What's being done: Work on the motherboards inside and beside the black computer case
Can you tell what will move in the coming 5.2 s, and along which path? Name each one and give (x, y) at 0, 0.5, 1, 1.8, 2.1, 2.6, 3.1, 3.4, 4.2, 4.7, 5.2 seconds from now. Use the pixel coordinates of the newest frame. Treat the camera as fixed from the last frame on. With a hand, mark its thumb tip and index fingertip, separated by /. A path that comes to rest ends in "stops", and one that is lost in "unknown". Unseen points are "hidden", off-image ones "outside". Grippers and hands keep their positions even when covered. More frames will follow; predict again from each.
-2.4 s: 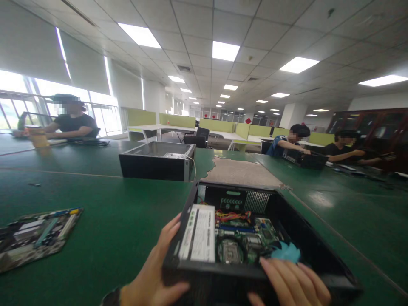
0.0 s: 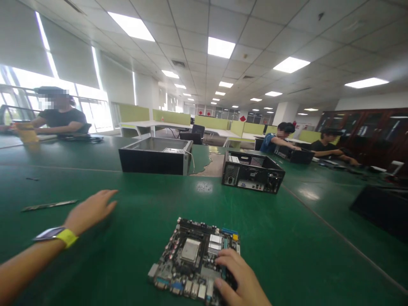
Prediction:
loose motherboard: (199, 258) (200, 255) (201, 253) (218, 285) (215, 288) stops
green RAM stick: (50, 206) (89, 198) (121, 193) (208, 238) (206, 240) (202, 243) stops

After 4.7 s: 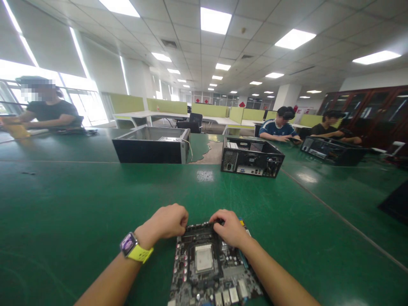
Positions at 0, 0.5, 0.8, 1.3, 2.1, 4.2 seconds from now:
green RAM stick: (200, 224) (200, 225) (200, 224) (200, 225) (88, 188) (88, 188)
left hand: (180, 230)/(182, 232) (180, 229)/(182, 232) (180, 230)/(182, 232) (188, 230)/(191, 224) (244, 290)/(239, 284) unknown
right hand: (217, 225)/(210, 225) (217, 225)/(210, 225) (217, 226)/(209, 225) (217, 226)/(210, 223) (234, 202)/(237, 213) (241, 153)/(247, 152)

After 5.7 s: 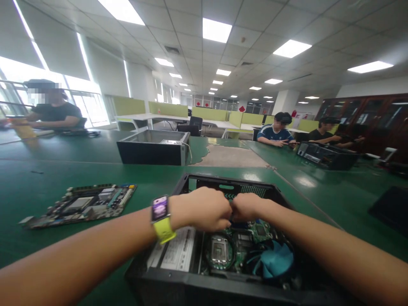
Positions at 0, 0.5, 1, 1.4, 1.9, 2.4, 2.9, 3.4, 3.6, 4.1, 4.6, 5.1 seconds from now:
right hand: (236, 222)/(237, 215) (244, 222)/(239, 216) (243, 215)/(241, 212) (242, 216)/(241, 214) (245, 218)/(243, 214) stops

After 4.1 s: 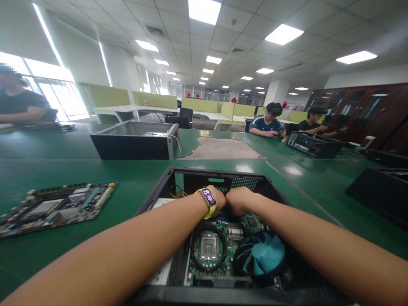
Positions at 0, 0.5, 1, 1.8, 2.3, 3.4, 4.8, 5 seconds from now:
black computer case with blue fan: (221, 237) (221, 237) (221, 237) (221, 237) (221, 237) (221, 237) hidden (228, 186)
multicolored power cable bundle: (226, 203) (226, 203) (226, 203) (225, 202) (227, 202) (207, 204) (219, 194) (219, 194)
left hand: (212, 217)/(216, 211) (211, 217)/(216, 210) (212, 217)/(216, 211) (214, 217)/(216, 211) (213, 217)/(217, 210) (221, 185)/(220, 187) unknown
right hand: (236, 212)/(232, 206) (235, 212)/(232, 207) (235, 212)/(232, 206) (234, 213)/(231, 205) (235, 213)/(232, 204) (216, 214)/(217, 207) unknown

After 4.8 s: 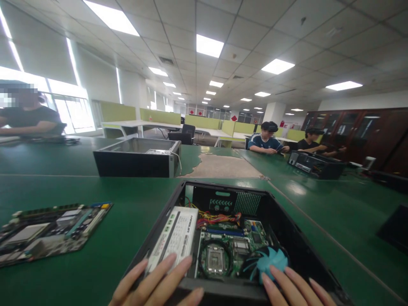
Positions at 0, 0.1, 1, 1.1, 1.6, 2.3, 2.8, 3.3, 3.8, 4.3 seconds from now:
black computer case with blue fan: hidden (233, 216) (233, 172) stops
loose motherboard: (46, 233) (46, 233) (37, 237) (35, 238) (122, 253) outside outside stops
green RAM stick: (51, 210) (51, 210) (51, 210) (51, 210) (51, 210) (207, 252) (204, 261) stops

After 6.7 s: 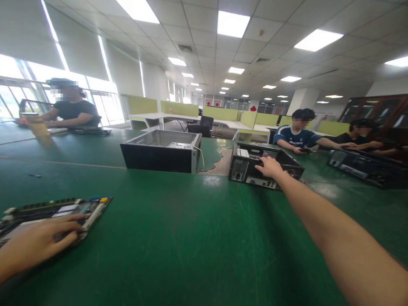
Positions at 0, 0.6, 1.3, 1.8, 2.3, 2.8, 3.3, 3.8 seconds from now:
black computer case with blue fan: (265, 167) (284, 195) outside outside stops
multicolored power cable bundle: hidden (265, 180) (265, 180) (274, 262) stops
left hand: (78, 231)/(84, 228) (233, 210)/(236, 203) unknown
right hand: (256, 166)/(260, 159) (268, 190)/(274, 189) unknown

